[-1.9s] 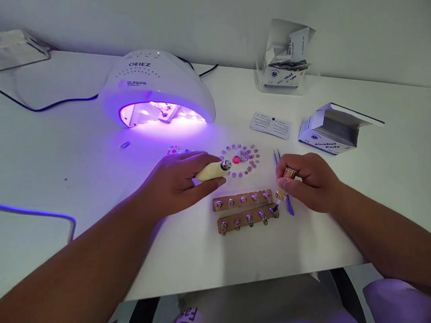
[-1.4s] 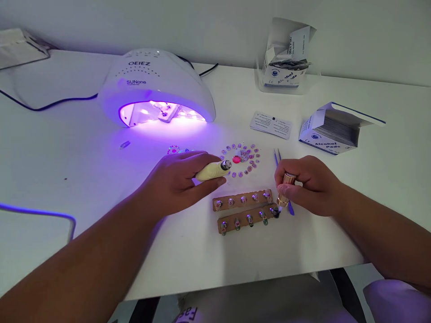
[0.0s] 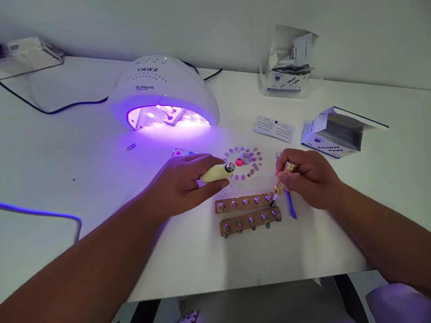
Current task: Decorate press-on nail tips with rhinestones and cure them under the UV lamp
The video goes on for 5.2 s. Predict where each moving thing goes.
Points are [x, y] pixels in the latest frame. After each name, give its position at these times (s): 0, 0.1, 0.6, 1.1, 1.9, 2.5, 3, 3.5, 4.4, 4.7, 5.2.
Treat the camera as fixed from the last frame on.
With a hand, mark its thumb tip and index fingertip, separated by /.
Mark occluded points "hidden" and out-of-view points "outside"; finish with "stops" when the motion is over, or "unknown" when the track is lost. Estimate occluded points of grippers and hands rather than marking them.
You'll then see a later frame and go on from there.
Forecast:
gold polish brush cap: [285, 178] [285, 176] [284, 176] [290, 166] [284, 171] [283, 174] [287, 169] [293, 180] [290, 184] [285, 186] [291, 175]
right hand: [278, 174]/[281, 180] [277, 172]/[280, 177] [276, 174]/[280, 179] [282, 161]/[284, 166] [275, 166]/[279, 173] [274, 170]/[278, 177] [278, 165]/[281, 171] [283, 177]/[288, 182] [281, 182]/[286, 188] [277, 183]/[283, 189] [280, 169]/[284, 174]

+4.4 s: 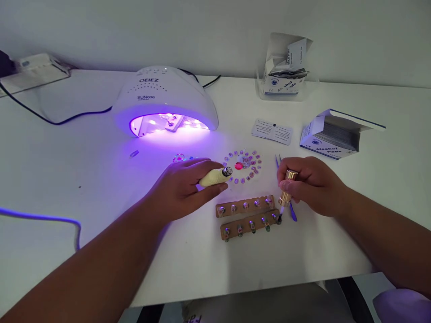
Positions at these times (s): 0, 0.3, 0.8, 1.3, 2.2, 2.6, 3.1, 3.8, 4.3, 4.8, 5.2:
cream gel polish bottle: [215, 177] [215, 176] [215, 177] [216, 177] [216, 177] [216, 177] [216, 176] [229, 185] [234, 188] [235, 186] [232, 183]
gold polish brush cap: [288, 187] [284, 189] [289, 178] [274, 180] [277, 174] [274, 176] [276, 174] [294, 170] [267, 180] [269, 176] [284, 167]
left hand: [224, 184]/[224, 175] [225, 184]/[224, 176] [225, 184]/[224, 177] [226, 184]/[226, 175] [226, 184]/[224, 175] [226, 184]/[224, 175] [226, 182]/[225, 176] [234, 192]/[234, 181] [238, 194]/[236, 186] [237, 192]/[235, 183] [237, 190]/[235, 180]
right hand: [279, 185]/[285, 191] [276, 187]/[282, 193] [279, 172]/[283, 178] [264, 176]/[269, 181] [270, 169]/[274, 175] [267, 172]/[269, 178] [269, 170]/[272, 176] [291, 170]/[285, 167] [259, 181]/[260, 175] [262, 178]/[263, 174] [276, 169]/[276, 164]

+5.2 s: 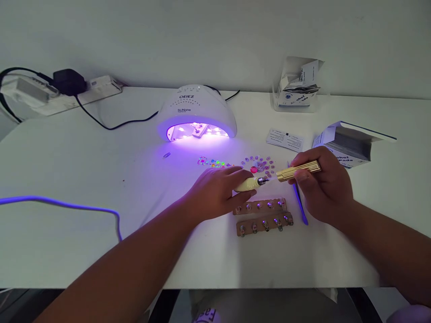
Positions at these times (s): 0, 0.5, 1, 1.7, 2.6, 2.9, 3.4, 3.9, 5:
cream gel polish bottle: [249, 184] [239, 177] [238, 172] [239, 172] [239, 172] [238, 172] [239, 173] [234, 169] [233, 165]
gold polish brush cap: [298, 170] [287, 177] [273, 188] [279, 185] [276, 185] [277, 180] [288, 178] [272, 172] [259, 189]
left hand: [253, 190]/[251, 182] [246, 184]/[246, 178] [245, 180]/[243, 175] [245, 181]/[242, 176] [246, 180]/[243, 175] [245, 180]/[242, 176] [245, 181]/[242, 175] [240, 178]/[238, 173] [238, 173]/[237, 170]
right hand: [291, 172]/[290, 168] [280, 173]/[281, 175] [267, 185]/[269, 188] [272, 181]/[275, 186] [267, 182]/[272, 186] [270, 176]/[274, 181] [282, 173]/[284, 177] [262, 167]/[267, 172] [251, 185]/[257, 190]

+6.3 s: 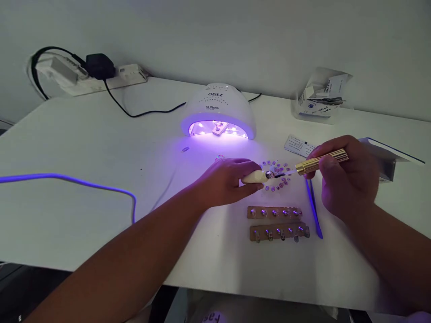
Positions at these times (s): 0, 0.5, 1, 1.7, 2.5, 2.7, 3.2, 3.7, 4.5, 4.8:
cream gel polish bottle: [257, 178] [258, 181] [257, 181] [258, 181] [251, 164] stops
gold polish brush cap: [321, 162] [295, 172] [307, 168] [318, 163] [276, 195] [274, 196] [278, 191] [276, 188] [273, 194] [276, 186]
left hand: [260, 185]/[259, 178] [261, 189]/[260, 182] [261, 188]/[260, 180] [261, 188]/[259, 181] [258, 175]/[255, 173] stops
right hand: [321, 156]/[316, 160] [286, 171]/[288, 168] [302, 164]/[301, 164] [313, 157]/[310, 162] [271, 194]/[273, 196] [269, 196]/[271, 199] [271, 189]/[274, 191] [270, 186]/[272, 189] [265, 194]/[270, 198] [269, 185]/[272, 187]

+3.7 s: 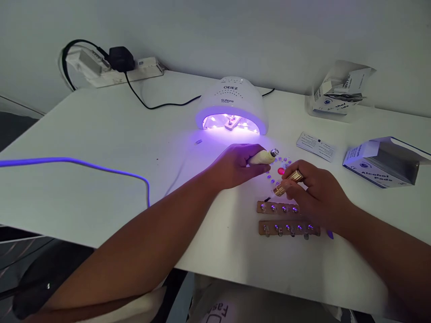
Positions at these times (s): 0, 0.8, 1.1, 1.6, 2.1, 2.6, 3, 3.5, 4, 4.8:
cream gel polish bottle: [263, 158] [263, 157] [263, 157] [263, 157] [263, 157] [262, 157] [262, 159] [269, 173] [271, 174] [284, 169]
gold polish brush cap: [288, 183] [286, 189] [289, 182] [286, 185] [286, 188] [297, 185] [334, 161] [347, 159] [318, 165] [309, 154]
left hand: [270, 168]/[266, 165] [270, 167]/[266, 165] [270, 167]/[267, 164] [270, 168]/[267, 165] [270, 168]/[267, 165] [270, 168]/[267, 164] [272, 171]/[270, 166] [275, 182]/[277, 172] [276, 182]/[277, 176] [291, 176]/[287, 173]
right hand: [283, 181]/[284, 184] [277, 188]/[281, 192] [282, 180]/[284, 182] [279, 182]/[282, 187] [278, 185]/[281, 190] [289, 182]/[289, 184] [330, 157]/[323, 158] [339, 159]/[333, 153] [308, 164]/[308, 163] [295, 160]/[293, 158]

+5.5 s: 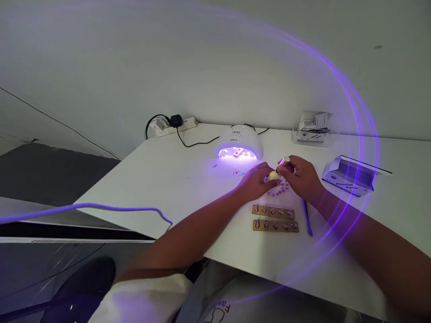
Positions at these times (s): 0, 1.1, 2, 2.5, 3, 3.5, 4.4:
cream gel polish bottle: [273, 176] [284, 163] stops
gold polish brush cap: [284, 162] [289, 154] stops
left hand: [280, 181]/[277, 178] [286, 168]/[283, 167] [270, 167]/[273, 162] [225, 168]/[224, 173] [220, 161]/[215, 168] [222, 163]/[214, 166] [230, 172]/[227, 168]
right hand: [278, 167]/[281, 170] [285, 158]/[286, 160] [302, 163]/[304, 146] [296, 173]/[293, 164] [292, 171]/[289, 173] [290, 174]/[287, 177] [309, 169]/[305, 170]

